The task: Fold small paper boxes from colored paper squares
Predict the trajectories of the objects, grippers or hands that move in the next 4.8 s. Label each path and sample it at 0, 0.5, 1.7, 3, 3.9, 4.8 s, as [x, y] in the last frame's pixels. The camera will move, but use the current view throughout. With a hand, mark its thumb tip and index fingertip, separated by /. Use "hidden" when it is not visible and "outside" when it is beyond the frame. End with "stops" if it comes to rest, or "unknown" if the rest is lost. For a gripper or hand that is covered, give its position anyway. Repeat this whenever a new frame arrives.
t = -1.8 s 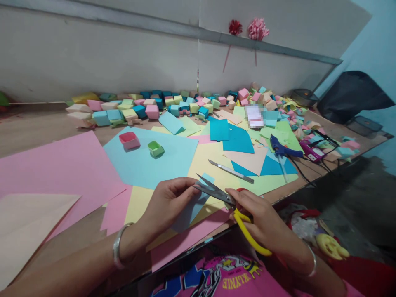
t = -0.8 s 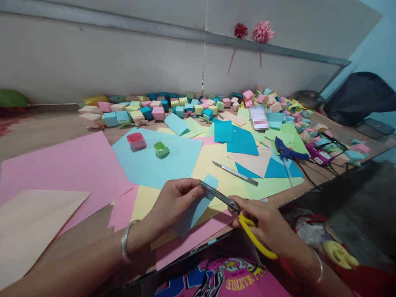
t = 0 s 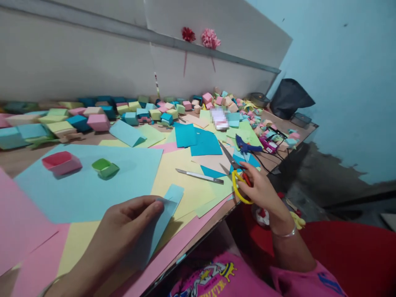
yellow and red handled scissors: [235, 169] [233, 153] [233, 157] stops
light blue paper strip: [155, 229] [152, 229] [149, 223] [131, 204] [146, 175] [146, 180]
silver craft knife: [200, 176] [200, 176] [200, 176] [200, 143] [205, 143] [205, 143]
dark blue glue gun: [246, 147] [246, 147] [248, 133] [247, 139] stops
left hand: [163, 204]/[163, 209] [163, 203]/[163, 207] [161, 198]/[155, 201] [144, 180]/[145, 182] [129, 180]/[130, 176] [126, 185]/[132, 185]
right hand: [241, 181]/[239, 164] [234, 158]/[239, 159] [260, 134]/[258, 134] [206, 153]/[206, 150] [159, 166]/[159, 163] [162, 174]/[162, 173]

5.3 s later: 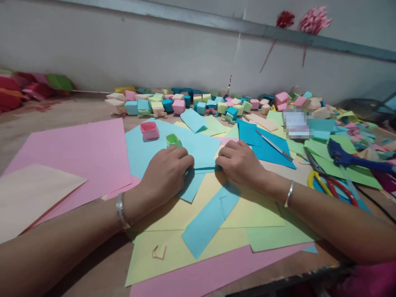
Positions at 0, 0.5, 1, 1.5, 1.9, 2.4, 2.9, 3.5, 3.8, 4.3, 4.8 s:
light blue paper strip: [204, 169] [205, 169] [211, 169] [211, 164] stops
left hand: [183, 165]/[188, 171] [180, 168]/[185, 176] [200, 175]/[206, 171] [199, 168]/[199, 170] [201, 167]/[199, 170] [201, 164]/[198, 160] [198, 162]/[197, 168] [198, 162]/[196, 165] [195, 157]/[196, 161] [192, 158]/[194, 159] [193, 164]/[200, 169]
right hand: [224, 160]/[221, 168] [227, 165]/[224, 173] [223, 165]/[218, 166] [224, 159]/[220, 152] [220, 162]/[223, 165] [223, 160]/[224, 158] [224, 157]/[217, 155] [227, 159]/[222, 164] [229, 156]/[225, 162] [228, 159]/[224, 162] [225, 162]/[223, 165]

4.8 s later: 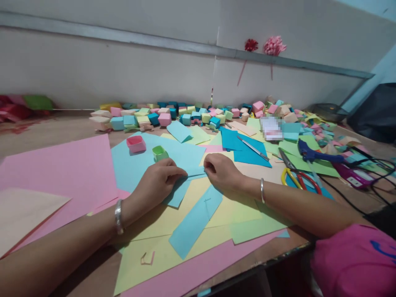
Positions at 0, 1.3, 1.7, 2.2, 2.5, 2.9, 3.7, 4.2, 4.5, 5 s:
left hand: [180, 173]/[188, 176] [177, 175]/[188, 178] [176, 177]/[197, 178] [160, 190]/[163, 205] [182, 178]/[184, 174] [178, 171]/[182, 172] [178, 174]/[183, 178] [184, 172]/[182, 177] [183, 171]/[181, 175] [187, 173]/[188, 170]
right hand: [211, 168]/[209, 171] [220, 178]/[221, 185] [222, 177]/[222, 186] [223, 177]/[224, 189] [220, 174]/[219, 182] [209, 170]/[205, 166] [211, 170]/[212, 176] [205, 171]/[209, 175] stops

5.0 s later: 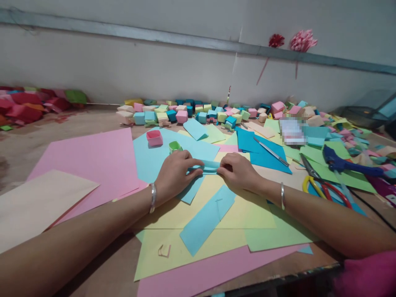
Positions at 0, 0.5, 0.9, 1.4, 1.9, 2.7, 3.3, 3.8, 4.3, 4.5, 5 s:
left hand: [201, 171]/[202, 167] [200, 167]/[194, 173] [200, 170]/[191, 177] [196, 168]/[186, 176] [194, 168]/[183, 177] [193, 171]/[208, 174] [184, 191]/[181, 200] [183, 194]/[179, 201] [181, 194]/[179, 200] [184, 191]/[180, 201] [185, 187]/[184, 192]
right hand: [218, 170]/[224, 173] [220, 171]/[224, 174] [218, 169]/[226, 174] [221, 170]/[227, 174] [223, 170]/[227, 172] [223, 173]/[224, 180] [225, 172]/[226, 180] [223, 174]/[224, 179] [234, 176]/[233, 185] [225, 162]/[220, 156] [219, 165]/[216, 165]

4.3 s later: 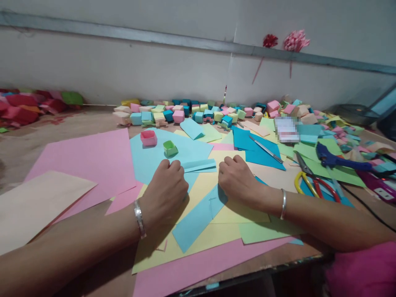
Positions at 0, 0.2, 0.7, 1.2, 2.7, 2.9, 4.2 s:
light blue paper strip: [199, 166] [199, 166] [200, 167] [206, 151] [205, 169] [205, 169] [208, 167]
left hand: [178, 192]/[175, 198] [181, 189]/[176, 198] [181, 184]/[181, 190] [205, 170]/[201, 173] [193, 170]/[192, 177] [193, 170]/[191, 177] [187, 170]/[204, 172]
right hand: [230, 174]/[228, 183] [220, 160]/[215, 154] [215, 164]/[212, 163] [216, 165]/[218, 165] [217, 166]/[220, 173] [216, 168]/[219, 172] [216, 166]/[223, 168]

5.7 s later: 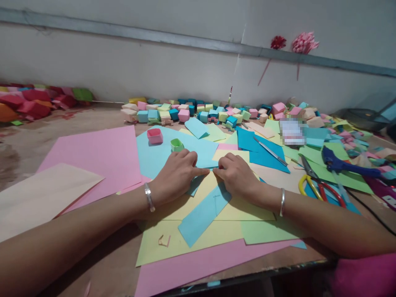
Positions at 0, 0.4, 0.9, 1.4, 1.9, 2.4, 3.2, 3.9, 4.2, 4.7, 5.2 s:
light blue paper strip: [207, 166] [202, 167] [207, 167] [208, 169] [209, 164] [208, 164] [207, 170] [209, 162] [207, 161] [207, 155] [201, 155]
left hand: [198, 169]/[209, 173] [181, 169]/[178, 184] [197, 170]/[198, 172] [200, 170]/[198, 173] [200, 165]/[200, 168] [200, 164]/[200, 161] [199, 169]/[196, 177] [195, 160]/[195, 162] [198, 160]/[187, 170] [195, 155]/[192, 157] [202, 158]/[198, 155]
right hand: [220, 172]/[221, 177] [221, 171]/[221, 177] [221, 171]/[219, 175] [222, 164]/[217, 168] [222, 163]/[218, 169] [222, 163]/[215, 164] [217, 168]/[218, 174] [227, 164]/[223, 169] [224, 161]/[222, 166] [226, 155]/[229, 162] [222, 161]/[223, 169]

